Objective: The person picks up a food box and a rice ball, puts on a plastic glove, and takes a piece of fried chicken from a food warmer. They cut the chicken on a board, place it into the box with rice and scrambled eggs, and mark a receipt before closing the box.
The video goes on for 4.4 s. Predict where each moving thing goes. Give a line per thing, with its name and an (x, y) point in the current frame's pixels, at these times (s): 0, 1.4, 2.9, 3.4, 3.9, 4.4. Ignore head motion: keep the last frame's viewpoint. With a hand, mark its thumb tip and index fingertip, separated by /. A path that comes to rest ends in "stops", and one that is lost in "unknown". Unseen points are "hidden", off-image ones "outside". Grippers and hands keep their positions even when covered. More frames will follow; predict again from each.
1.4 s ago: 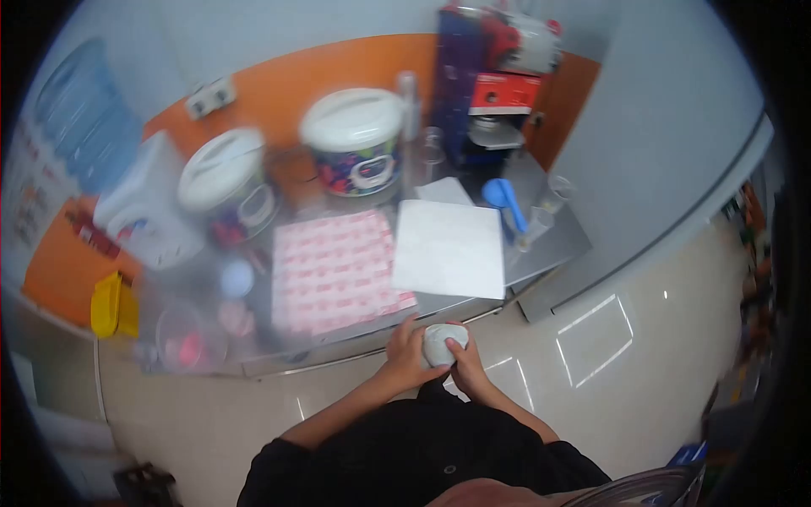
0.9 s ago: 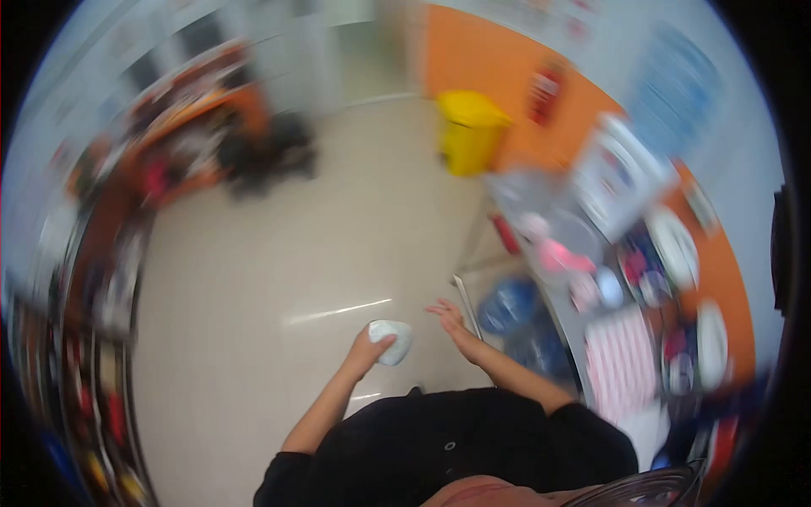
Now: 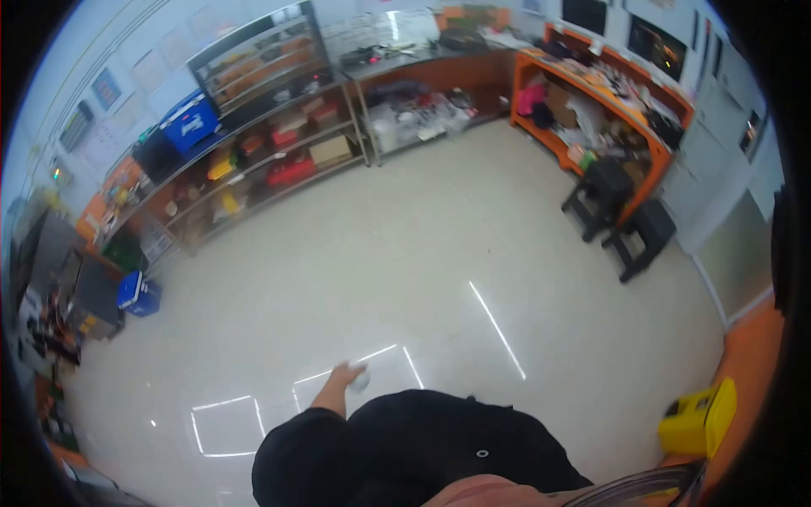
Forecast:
white wrapped rice ball: (359, 376) hidden (315, 163) (321, 165) (305, 151) (297, 140)
red and white paper food box: hidden (291, 111) (279, 120) (276, 126) (275, 130) (271, 123)
left hand: (367, 366)/(346, 363) (297, 238)/(291, 250) (309, 160)/(315, 170) (315, 161)/(322, 172) (298, 153)/(303, 151) (288, 136)/(289, 141)
right hand: (533, 428)/(530, 425) (401, 149)/(402, 153) (309, 122)/(306, 122) (296, 131)/(299, 126) (294, 133)/(295, 136) (293, 129)/(293, 132)

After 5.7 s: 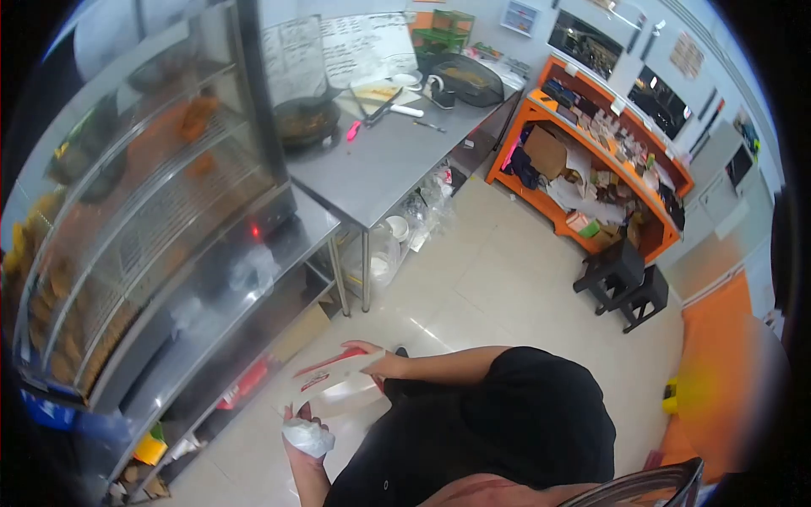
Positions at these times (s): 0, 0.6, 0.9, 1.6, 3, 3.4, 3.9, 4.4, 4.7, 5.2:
white wrapped rice ball: (309, 437) (359, 271) (382, 204) (377, 162) stops
red and white paper food box: (337, 378) (388, 239) (389, 196) (369, 169) (361, 162) (361, 162) (361, 162) (361, 162) (359, 159) (361, 154)
white printed receipt: hidden hidden hidden hidden (100, 38) (100, 38) (290, 209) (410, 198) (409, 178) (393, 185)
left hand: (281, 409)/(300, 405) (380, 238)/(357, 223) (378, 197)/(372, 183) (379, 202)/(362, 183) (310, 356)/(304, 349) (79, 120)/(53, 117) (296, 221)/(286, 221) (405, 196)/(402, 190) (394, 188)/(386, 173) (376, 167)/(377, 165)
right hand: (355, 370)/(342, 346) (413, 226)/(405, 224) (414, 179)/(406, 176) (387, 150)/(386, 153) (395, 121)/(392, 115) (385, 111)/(382, 108) (402, 191)/(394, 171) (423, 192)/(422, 171) (413, 180)/(423, 163) (403, 187)/(403, 176)

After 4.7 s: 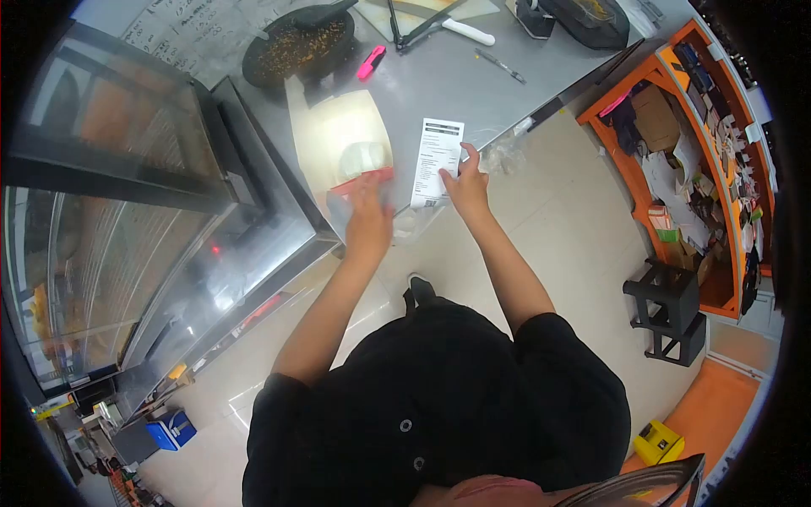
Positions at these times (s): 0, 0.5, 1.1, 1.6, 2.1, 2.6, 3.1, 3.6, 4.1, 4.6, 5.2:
red and white paper food box: (345, 147) (347, 141) (364, 133) stops
white printed receipt: (437, 162) (406, 177) (404, 193) stops
clear plastic glove: (222, 281) (222, 281) (222, 281) (224, 283) (254, 368) (253, 369) (287, 396) (280, 396) (276, 411) (274, 422) (218, 379)
left hand: (391, 205)/(382, 179) (363, 175)/(366, 168) (222, 307)/(206, 308) (217, 285)/(217, 285) (231, 391)/(240, 384) (215, 380)/(207, 368) (269, 414)/(266, 396) (285, 403)/(280, 404) (257, 392)/(261, 395) (253, 416)/(258, 400) (191, 395)/(194, 346)
right hand: (441, 172)/(465, 144) (419, 187)/(423, 167) (441, 191)/(439, 181) (373, 248)/(363, 248) (259, 350)/(256, 333) (292, 336)/(291, 329) (301, 385)/(308, 365) (286, 386)/(271, 366) (283, 401)/(276, 399) (260, 390)/(263, 381) (255, 382)/(248, 369)

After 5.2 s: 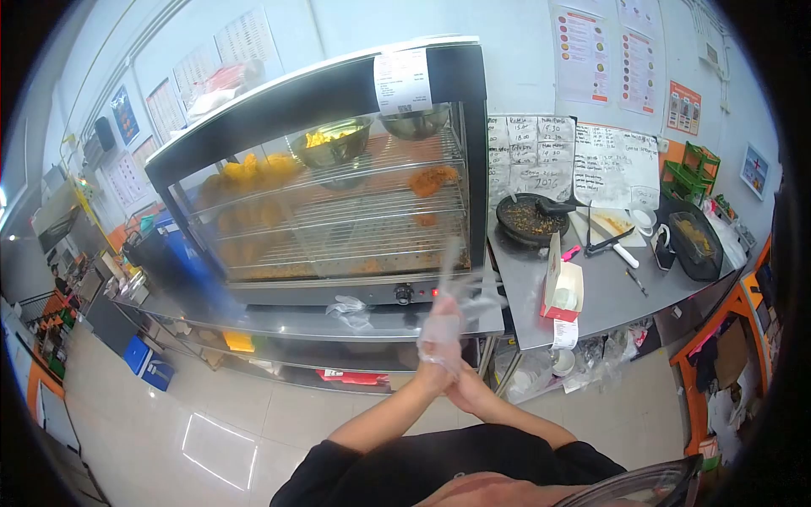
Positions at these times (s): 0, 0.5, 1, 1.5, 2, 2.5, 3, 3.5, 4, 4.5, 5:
clear plastic glove: (442, 332) (419, 332) (277, 402) (230, 409) (196, 272) (209, 260) (221, 263) (216, 262) (203, 196) (194, 191) (182, 218)
sliding glass warmer door: (253, 209) (253, 209) (253, 209) (253, 209) (253, 209) (255, 223) (298, 207) stops
piece of fried chicken: hidden hidden hidden hidden (207, 186) (207, 186) (207, 186) (207, 186) (207, 178) (211, 189) (202, 202)
left hand: (433, 316)/(453, 301) (388, 310)/(406, 290) (265, 386)/(257, 372) (211, 387)/(217, 376) (197, 250)/(191, 246) (213, 244)/(213, 238) (230, 254)/(225, 240) (228, 252)/(227, 240) (212, 189)/(211, 175) (210, 179)/(209, 170) (194, 208)/(195, 192)
right hand: (446, 362)/(438, 356) (420, 389)/(415, 386) (304, 437)/(310, 430) (306, 449)/(311, 445) (366, 337)/(371, 337) (279, 305)/(278, 301) (254, 275)/(251, 255) (270, 282)/(265, 266) (282, 289)/(276, 279) (296, 298)/(291, 289) (289, 292)/(283, 285)

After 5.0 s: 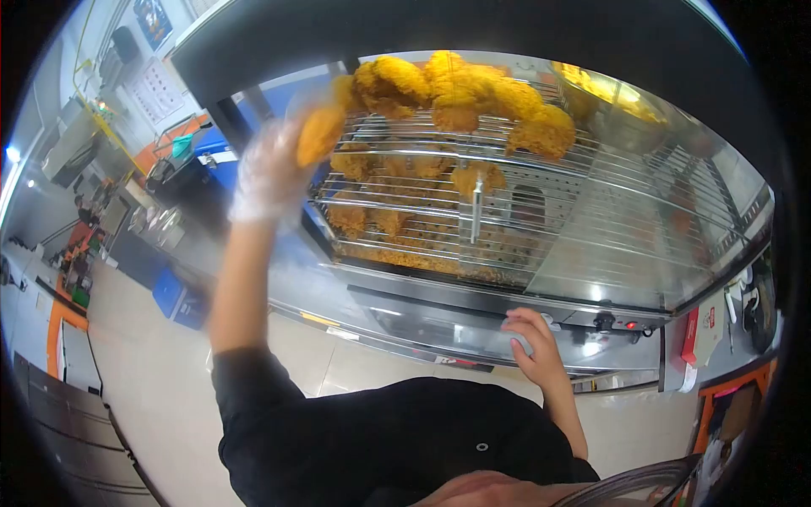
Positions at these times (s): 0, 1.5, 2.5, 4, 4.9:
clear plastic glove: (272, 171) (277, 326) (676, 421) (745, 371) (736, 301)
sliding glass warmer door: (555, 188) (410, 167) hidden hidden hidden
piece of fried chicken: (319, 132) (289, 301) (687, 414) (736, 358) (733, 287)
black tongs: (731, 299) (731, 299) (731, 299) (710, 251) (707, 255)
left hand: (306, 147)/(314, 109) (260, 292)/(287, 283) (700, 390)/(701, 409) (748, 355)/(748, 335) (739, 279)/(736, 280)
right hand: (514, 341)/(506, 328) (368, 261)/(349, 244) (669, 466)/(671, 463) (714, 264)/(715, 252) (739, 314)/(739, 299)

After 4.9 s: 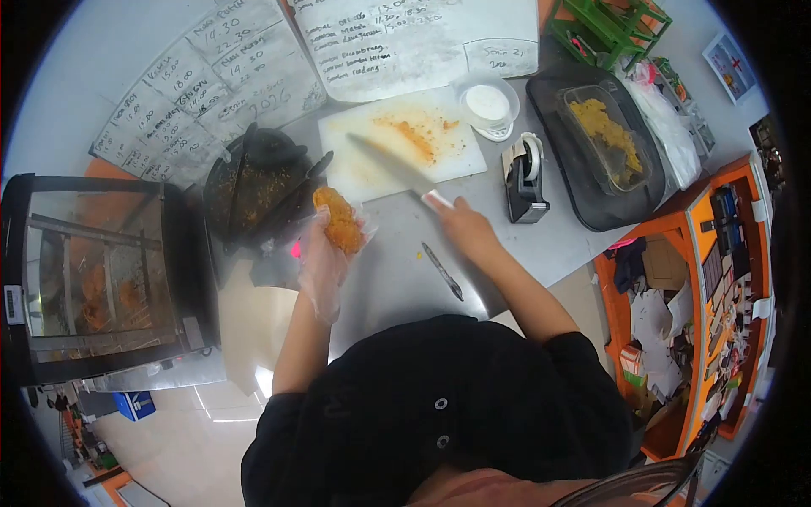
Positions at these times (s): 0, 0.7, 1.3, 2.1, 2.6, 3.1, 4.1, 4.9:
clear plastic glove: (329, 260) (317, 271) (325, 272) (340, 265) (346, 191) (350, 188) (349, 189) (358, 173)
piece of fried chicken: (338, 219) (326, 230) (335, 234) (355, 227) (370, 153) (380, 152) (376, 152) (382, 140)
white-handled knife: (408, 177) (410, 179) (410, 177) (459, 153) (460, 150) (387, 155) (398, 144) (390, 148)
left hand: (324, 209)/(340, 201) (311, 221)/(327, 214) (322, 224)/(337, 218) (343, 219)/(358, 214) (367, 162)/(349, 149) (367, 169)/(358, 151) (365, 170)/(359, 152) (377, 148)/(369, 141)
right hand: (452, 222)/(430, 198) (451, 228)/(435, 202) (449, 230)/(434, 200) (483, 199)/(482, 172) (474, 199)/(474, 186) (416, 190)/(412, 170) (424, 186)/(423, 166) (412, 184)/(412, 167)

